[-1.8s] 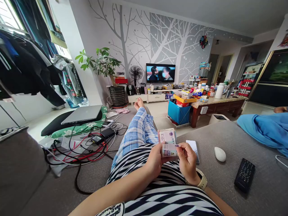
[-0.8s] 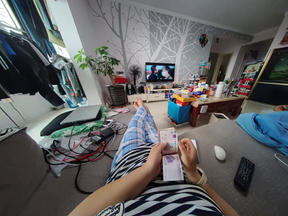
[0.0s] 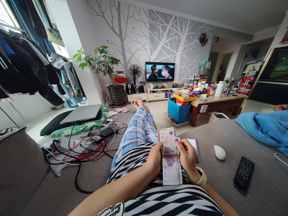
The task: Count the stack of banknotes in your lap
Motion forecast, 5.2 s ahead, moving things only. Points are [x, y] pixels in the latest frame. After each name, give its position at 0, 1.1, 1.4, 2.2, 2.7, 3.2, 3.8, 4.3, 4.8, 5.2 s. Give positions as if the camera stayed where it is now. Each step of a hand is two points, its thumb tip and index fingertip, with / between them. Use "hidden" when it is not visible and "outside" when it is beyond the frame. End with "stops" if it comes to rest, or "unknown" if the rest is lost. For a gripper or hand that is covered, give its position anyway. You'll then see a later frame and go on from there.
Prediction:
stack of purple 5-yuan banknotes: [170, 152] [170, 152] [170, 150] [177, 155] [176, 156] [169, 151] stops
left hand: [166, 142]/[170, 140] [166, 142]/[171, 143] [166, 142]/[170, 141] [174, 147]/[173, 147] [171, 144]/[175, 142] [165, 142]/[169, 141] [167, 143]/[170, 141] [164, 140]/[169, 139] [167, 141]/[172, 140] [166, 142]/[171, 141]
right hand: [178, 142]/[178, 148] [179, 144]/[176, 150] [180, 142]/[179, 146] [182, 139]/[169, 137] [178, 141]/[168, 141] [176, 139]/[179, 144] [172, 140]/[177, 146] [175, 140]/[178, 146] [174, 144]/[174, 144] [176, 143]/[174, 146]

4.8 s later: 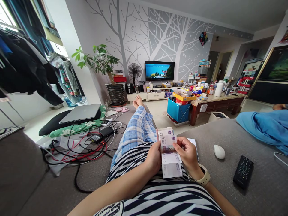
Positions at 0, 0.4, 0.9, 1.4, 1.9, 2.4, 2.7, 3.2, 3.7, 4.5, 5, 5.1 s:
right hand: [173, 143]/[174, 143] [175, 143]/[174, 146] [180, 141]/[177, 151] [174, 139]/[178, 146] [176, 140]/[178, 147] [177, 141]/[176, 147] [177, 141]/[176, 145] [175, 139]/[178, 144] [177, 140]/[179, 147] [178, 140]/[177, 147] [179, 140]/[179, 149] [180, 140]/[181, 150]

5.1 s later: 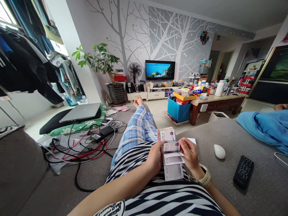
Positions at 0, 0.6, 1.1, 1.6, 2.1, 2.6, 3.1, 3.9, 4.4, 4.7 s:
right hand: [181, 140]/[181, 150] [174, 141]/[179, 147] [177, 138]/[181, 147] [177, 140]/[180, 148] [176, 141]/[178, 148] [177, 141]/[178, 147] [172, 145]/[177, 134] [172, 146]/[177, 133] [174, 138]/[178, 145] [176, 140]/[179, 147]

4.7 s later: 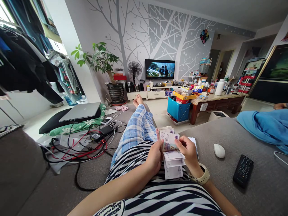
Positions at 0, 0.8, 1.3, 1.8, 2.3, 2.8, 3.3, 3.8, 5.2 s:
right hand: [176, 140]/[179, 147] [176, 141]/[176, 146] [176, 141]/[176, 146] [179, 140]/[178, 148] [173, 143]/[176, 149] [176, 140]/[181, 148] [177, 140]/[179, 148] [176, 140]/[178, 145] [182, 139]/[178, 149]

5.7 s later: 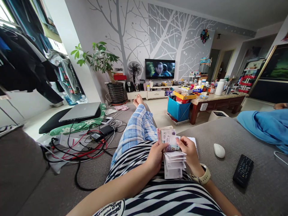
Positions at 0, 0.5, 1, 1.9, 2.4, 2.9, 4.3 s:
left hand: [169, 144]/[169, 140] [166, 140]/[169, 138] [165, 140]/[168, 139] [165, 141]/[168, 139] [166, 141]/[168, 139] [168, 142]/[169, 140] [165, 138]/[169, 138]

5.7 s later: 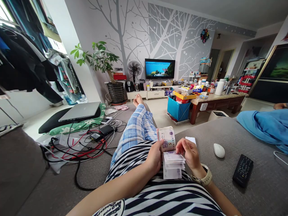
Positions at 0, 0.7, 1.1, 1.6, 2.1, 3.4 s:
right hand: [182, 141]/[177, 150] [176, 137]/[179, 144] [176, 136]/[178, 143] [177, 139]/[178, 145] [178, 140]/[177, 143] [182, 139]/[178, 149]

